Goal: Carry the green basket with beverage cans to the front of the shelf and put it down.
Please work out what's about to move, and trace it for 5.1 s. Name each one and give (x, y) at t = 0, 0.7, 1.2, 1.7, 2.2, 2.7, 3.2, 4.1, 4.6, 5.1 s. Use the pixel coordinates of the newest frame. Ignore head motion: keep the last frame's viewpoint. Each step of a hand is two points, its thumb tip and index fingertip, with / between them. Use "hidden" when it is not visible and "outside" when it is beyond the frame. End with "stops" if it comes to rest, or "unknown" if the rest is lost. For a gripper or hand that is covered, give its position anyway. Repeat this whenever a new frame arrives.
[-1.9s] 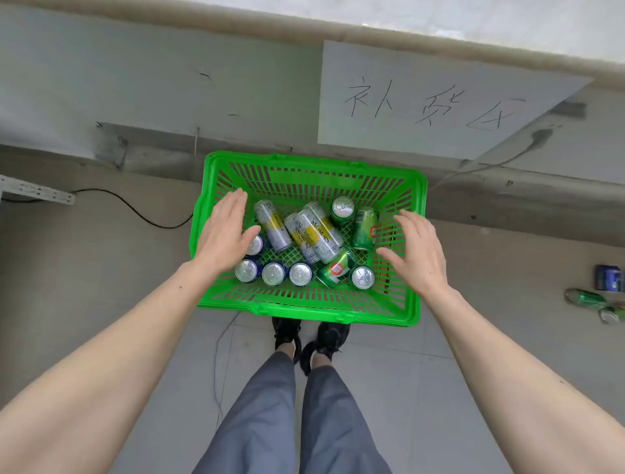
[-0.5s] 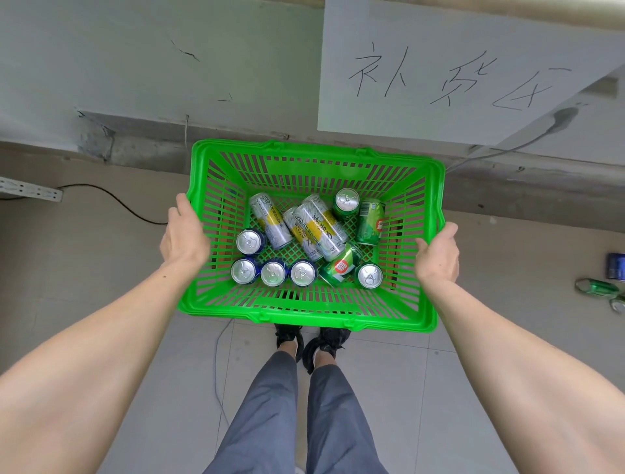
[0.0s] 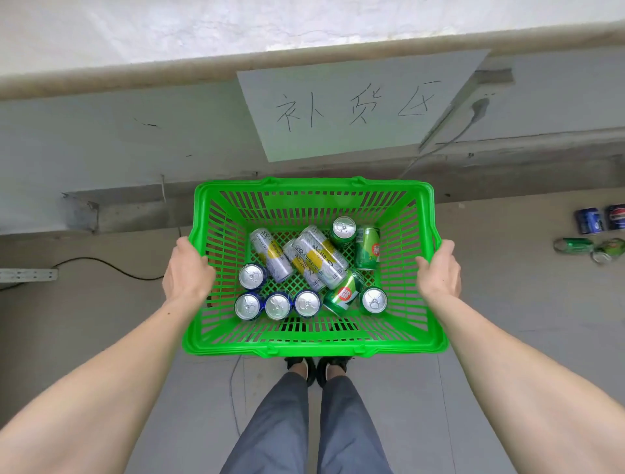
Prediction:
green plastic shopping basket: (314, 268) (444, 321) outside outside outside outside outside outside outside outside
left hand: (202, 260)/(188, 249) (342, 237)/(333, 223) (531, 278)/(527, 264) outside outside outside outside outside outside outside
right hand: (425, 258)/(439, 254) (564, 379)/(587, 389) outside outside outside outside outside outside outside outside

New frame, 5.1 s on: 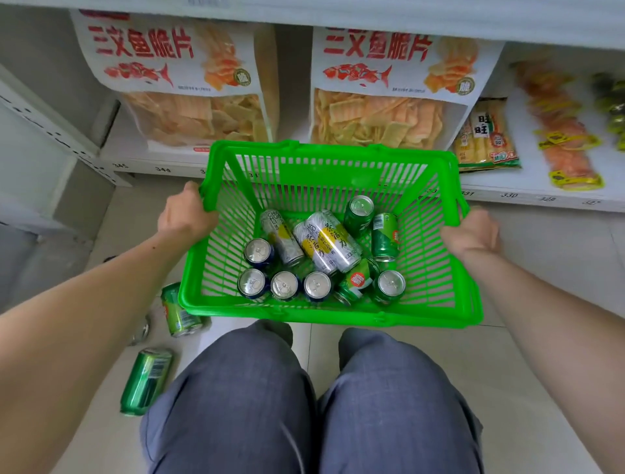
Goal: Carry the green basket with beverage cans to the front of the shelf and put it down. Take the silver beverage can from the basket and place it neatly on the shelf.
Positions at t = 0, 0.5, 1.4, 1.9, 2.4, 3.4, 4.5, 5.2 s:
silver can with yellow band: (334, 241) (334, 241) (328, 236) (327, 211) outside hidden hidden hidden
left hand: (213, 213)/(197, 199) (211, 215)/(198, 202) (300, 228)/(293, 224) (300, 235)/(291, 214) outside unknown
right hand: (446, 231)/(459, 228) (444, 227)/(463, 222) (316, 250)/(339, 240) (317, 228)/(344, 208) outside unknown

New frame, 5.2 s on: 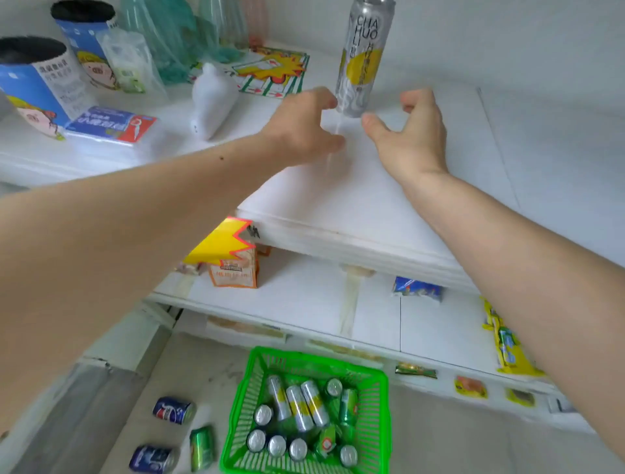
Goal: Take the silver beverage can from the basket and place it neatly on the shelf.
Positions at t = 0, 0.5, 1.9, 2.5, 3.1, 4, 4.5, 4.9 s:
silver can with yellow band: (315, 404) (315, 404) (313, 401) (312, 406) (321, 413) (388, 343) (390, 96) (362, 83)
left hand: (341, 138)/(332, 97) (318, 293)/(322, 267) (299, 411)/(299, 391) (296, 416)/(295, 397) (304, 420)/(301, 392) (351, 403)/(339, 295) (345, 177)/(333, 110) (334, 157)/(321, 103)
right hand: (369, 111)/(404, 96) (380, 279)/(392, 268) (309, 408)/(323, 407) (310, 409)/(320, 413) (323, 410)/(321, 411) (356, 367)/(371, 313) (364, 122)/(381, 101) (348, 107)/(364, 78)

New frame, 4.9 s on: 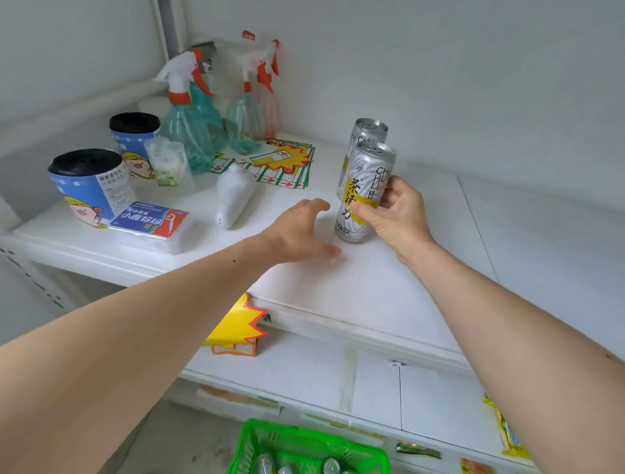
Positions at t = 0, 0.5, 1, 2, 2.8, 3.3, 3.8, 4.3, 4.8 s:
silver can with yellow band: (285, 470) (285, 470) (285, 470) (285, 470) (285, 470) outside outside outside outside
left hand: (339, 249)/(328, 201) (344, 237)/(332, 193) (338, 237)/(327, 193) (337, 404)/(342, 377) outside outside/(282, 473) outside/(284, 464) outside outside/(300, 450)
right hand: (351, 208)/(364, 187) (342, 219)/(362, 197) (341, 222)/(354, 205) (397, 397)/(404, 379) outside outside outside outside outside

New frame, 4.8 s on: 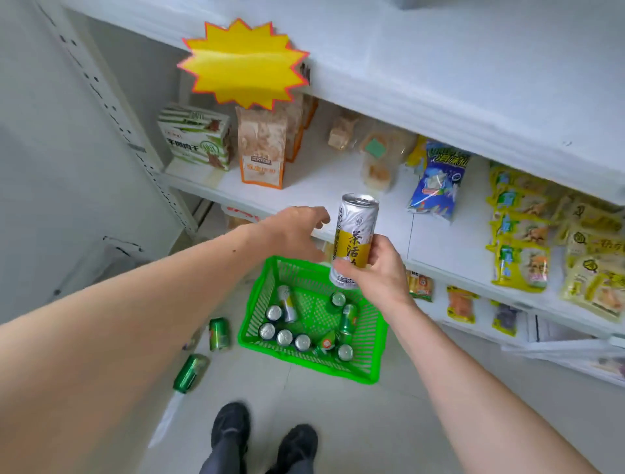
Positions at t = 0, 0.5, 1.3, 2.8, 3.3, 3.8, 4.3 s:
silver can with yellow band: (353, 241) (426, 78) outside outside stops
left hand: (323, 254)/(326, 220) (356, 104)/(361, 67) (368, 30)/outside (352, 153)/(351, 130) (284, 290)/(285, 280) (283, 315)/(285, 309) (286, 315)/(282, 303)
right hand: (332, 264)/(353, 245) (384, 119)/(419, 93) outside (385, 153)/(396, 136) (317, 287)/(320, 280) (289, 309)/(297, 306) (282, 306)/(287, 309)

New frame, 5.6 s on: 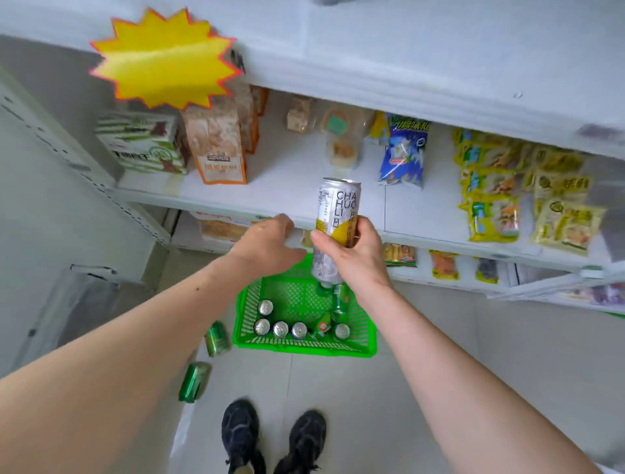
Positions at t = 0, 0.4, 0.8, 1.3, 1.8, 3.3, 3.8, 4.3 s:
silver can with yellow band: (335, 231) (490, 64) outside outside outside outside outside outside
left hand: (303, 248)/(291, 226) (344, 140)/(322, 105) (387, 11)/outside outside outside outside outside outside
right hand: (311, 236)/(330, 225) (367, 136)/(396, 112) (433, 41)/(443, 12) outside outside outside outside outside

